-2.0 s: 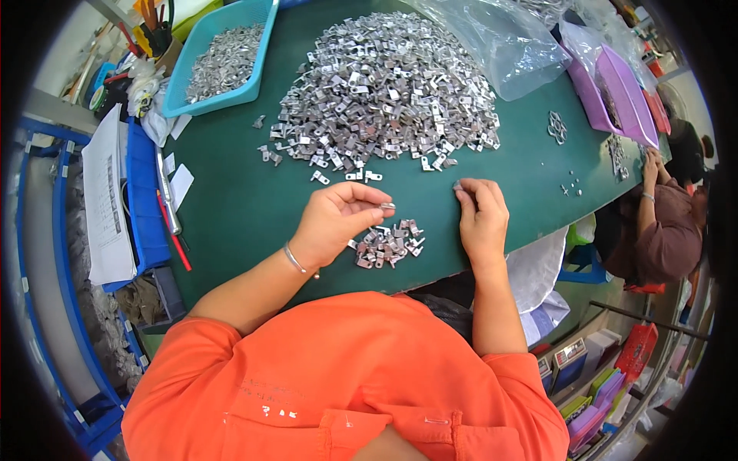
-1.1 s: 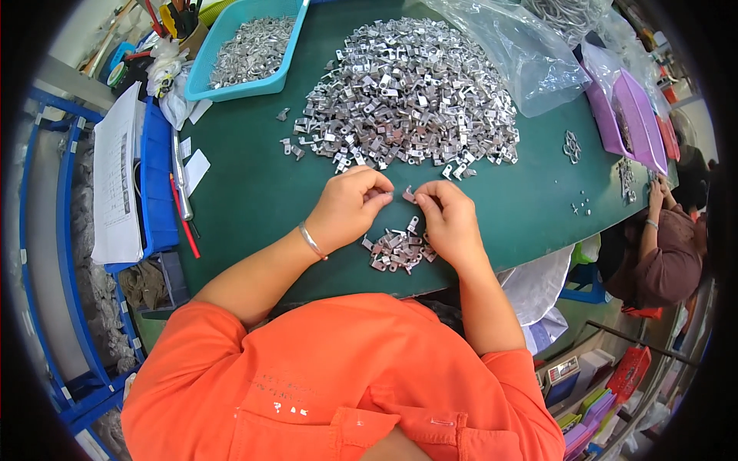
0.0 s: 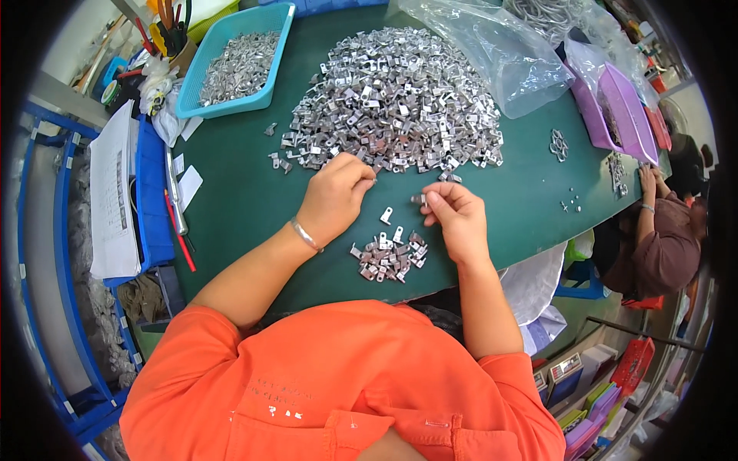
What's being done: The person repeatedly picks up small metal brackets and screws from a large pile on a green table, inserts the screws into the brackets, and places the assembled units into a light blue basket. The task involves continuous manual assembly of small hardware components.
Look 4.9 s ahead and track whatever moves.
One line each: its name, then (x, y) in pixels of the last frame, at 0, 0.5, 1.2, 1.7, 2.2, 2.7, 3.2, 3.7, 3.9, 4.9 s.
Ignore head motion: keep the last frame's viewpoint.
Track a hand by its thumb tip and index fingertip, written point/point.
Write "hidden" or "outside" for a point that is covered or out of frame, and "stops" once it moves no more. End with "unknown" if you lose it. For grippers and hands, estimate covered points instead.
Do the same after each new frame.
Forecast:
small metal bracket: hidden (386, 216) (386, 217) (377, 234) hidden hidden hidden hidden hidden hidden
small metal bracket: hidden hidden hidden hidden hidden (357, 208) (362, 233) hidden hidden hidden
small metal bracket: hidden hidden hidden hidden hidden hidden (409, 172) (372, 236) hidden hidden
small metal bracket: hidden hidden hidden hidden hidden hidden hidden hidden (338, 177) (348, 206)
left hand: (368, 182)/(370, 176) (375, 215)/(377, 208) (373, 228)/(372, 219) (369, 232)/(367, 220) (358, 193)/(359, 176) (355, 213)/(357, 199) (356, 218)/(360, 208) (356, 241)/(358, 231) (339, 192)/(334, 175) (340, 211)/(348, 205)
right hand: (427, 194)/(426, 192) (437, 197)/(434, 189) (426, 226)/(420, 221) (431, 214)/(430, 212) (377, 186)/(378, 179) (401, 223)/(393, 220) (411, 175)/(409, 171) (387, 229)/(384, 226) (362, 188)/(370, 186) (380, 195)/(382, 197)

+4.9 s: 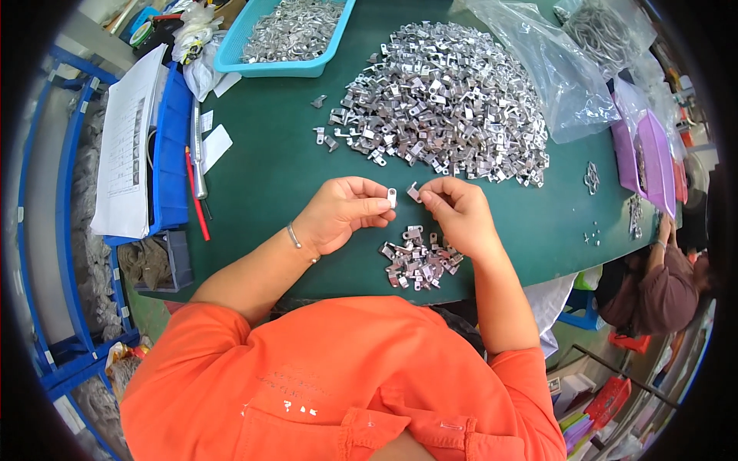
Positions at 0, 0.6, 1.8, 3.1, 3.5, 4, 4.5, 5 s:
small metal bracket: hidden hidden hidden hidden hidden (376, 188) (402, 201) (409, 205)
left hand: (383, 202)/(390, 196) (365, 163)/(373, 153) (375, 163)/(373, 153) (382, 170)/(383, 161) (294, 39)/(287, 34) (378, 191)/(376, 181) (394, 202)/(401, 193) (397, 203)/(398, 186)
right hand: (424, 192)/(424, 194) (415, 203)/(413, 195) (417, 202)/(411, 196) (418, 216)/(414, 213) (429, 176)/(424, 167) (426, 170)/(425, 164) (429, 203)/(431, 197) (431, 209)/(433, 200)

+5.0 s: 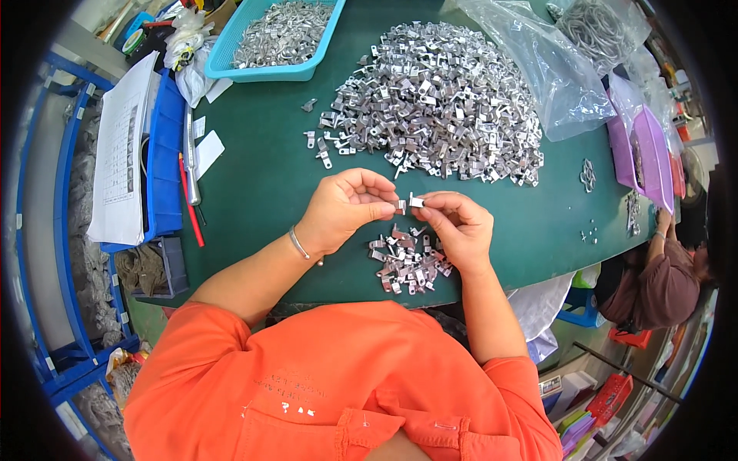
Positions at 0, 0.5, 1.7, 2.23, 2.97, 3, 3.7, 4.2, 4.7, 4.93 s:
small metal bracket: hidden hidden (434, 177) (435, 220) hidden hidden hidden hidden hidden hidden
small metal bracket: hidden hidden hidden hidden (450, 184) (451, 188) (422, 235) hidden hidden hidden
small metal bracket: hidden hidden hidden hidden hidden hidden (450, 180) (436, 192) (419, 218) (417, 221)
left hand: (388, 206)/(389, 189) (387, 242)/(394, 234) (394, 213)/(394, 208) (393, 249)/(399, 236) (389, 201)/(394, 184) (390, 201)/(395, 183) (410, 230)/(419, 226) (405, 232)/(410, 221) (408, 227)/(417, 207) (409, 234)/(415, 212)
right hand: (423, 211)/(424, 202) (430, 236)/(424, 231) (437, 185)/(437, 175) (444, 217)/(437, 209) (458, 188)/(457, 190) (458, 191)/(456, 195) (430, 237)/(427, 235) (446, 191)/(443, 186) (429, 227)/(429, 219) (427, 227)/(428, 221)

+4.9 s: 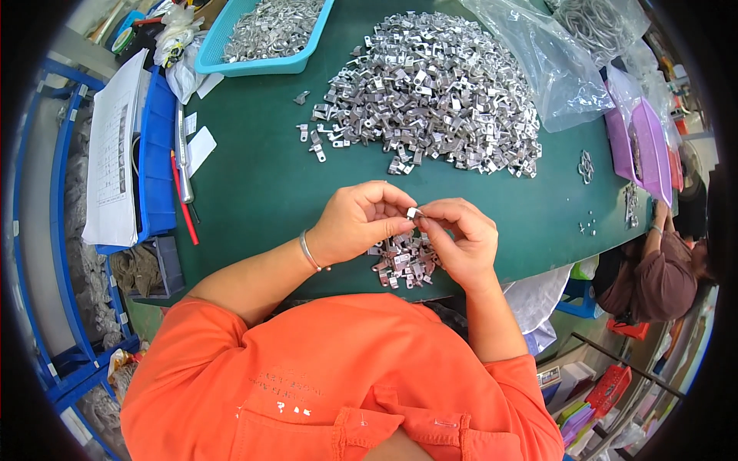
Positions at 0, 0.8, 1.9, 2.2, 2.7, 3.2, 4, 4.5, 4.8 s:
small metal bracket: hidden hidden (381, 202) (370, 196) (372, 217) hidden hidden hidden hidden
small metal bracket: hidden hidden hidden hidden hidden hidden (391, 220) (383, 202) (385, 206)
small metal bracket: hidden hidden hidden hidden hidden (402, 171) (426, 212) hidden hidden
left hand: (406, 227)/(412, 204) (406, 231)/(410, 209) (365, 209)/(371, 191) (365, 208)/(366, 177) (363, 205)/(370, 186) (372, 231)/(381, 222) (375, 218)/(381, 213) (369, 209)/(374, 202) (371, 214)/(375, 206)
right hand: (424, 220)/(425, 213) (424, 230)/(434, 229) (415, 224)/(411, 219) (400, 177)/(400, 163) (403, 183)/(403, 173) (412, 204)/(404, 195) (431, 206)/(419, 214) (431, 191)/(409, 168) (435, 198)/(430, 185)

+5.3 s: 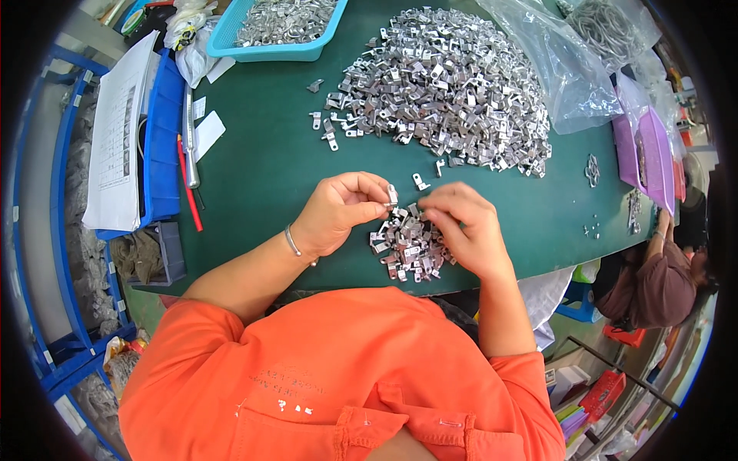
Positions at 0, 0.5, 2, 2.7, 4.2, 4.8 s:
small metal bracket: (420, 181) (428, 198) hidden hidden hidden hidden
small metal bracket: hidden hidden (375, 173) (408, 189) hidden hidden
left hand: (381, 208)/(383, 200) (383, 207)/(374, 199) (376, 165)/(379, 157) (387, 187)/(392, 176) (405, 216)/(405, 211) (365, 169)/(367, 160)
right hand: (431, 208)/(428, 196) (427, 210)/(438, 193) (451, 203)/(449, 195) (443, 196)/(441, 187) (450, 217)/(454, 214) (401, 172)/(404, 166)

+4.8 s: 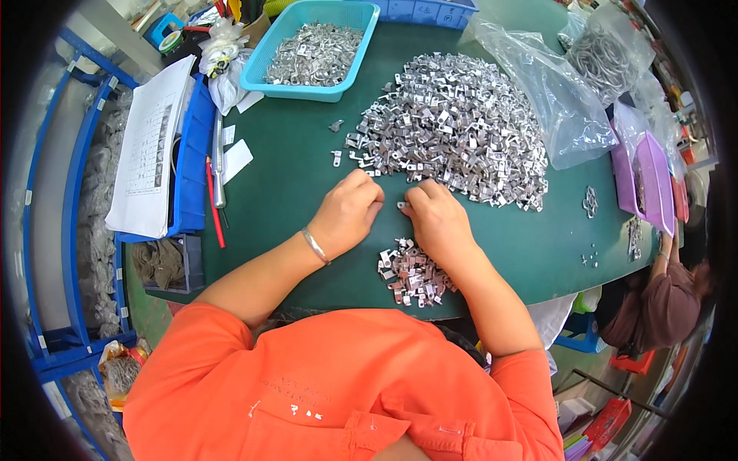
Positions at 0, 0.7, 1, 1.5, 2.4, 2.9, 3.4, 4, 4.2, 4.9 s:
small metal bracket: (402, 205) (422, 232) hidden hidden hidden hidden hidden hidden hidden hidden
small metal bracket: hidden hidden hidden (378, 199) (397, 220) hidden hidden hidden hidden hidden
small metal bracket: hidden hidden hidden hidden hidden hidden (430, 215) (413, 214) (420, 217) hidden
small metal bracket: hidden hidden hidden hidden (354, 173) (354, 173) (354, 173) (354, 173) (354, 173) (371, 191)
left hand: (377, 203)/(379, 195) (392, 249)/(391, 243) (346, 176)/(350, 160) (377, 204)/(378, 195) (389, 225)/(392, 213) (395, 231)/(406, 218) (405, 226)/(408, 208) (400, 217)/(403, 207) (400, 215)/(402, 211) (364, 184)/(364, 175)
right hand: (409, 207)/(412, 202) (427, 236)/(426, 228) (406, 217)/(390, 204) (437, 219)/(417, 201) (430, 231)/(447, 206) (429, 226)/(427, 217) (438, 217)/(439, 218) (421, 220)/(421, 213) (426, 215)/(424, 214) (408, 194)/(415, 193)

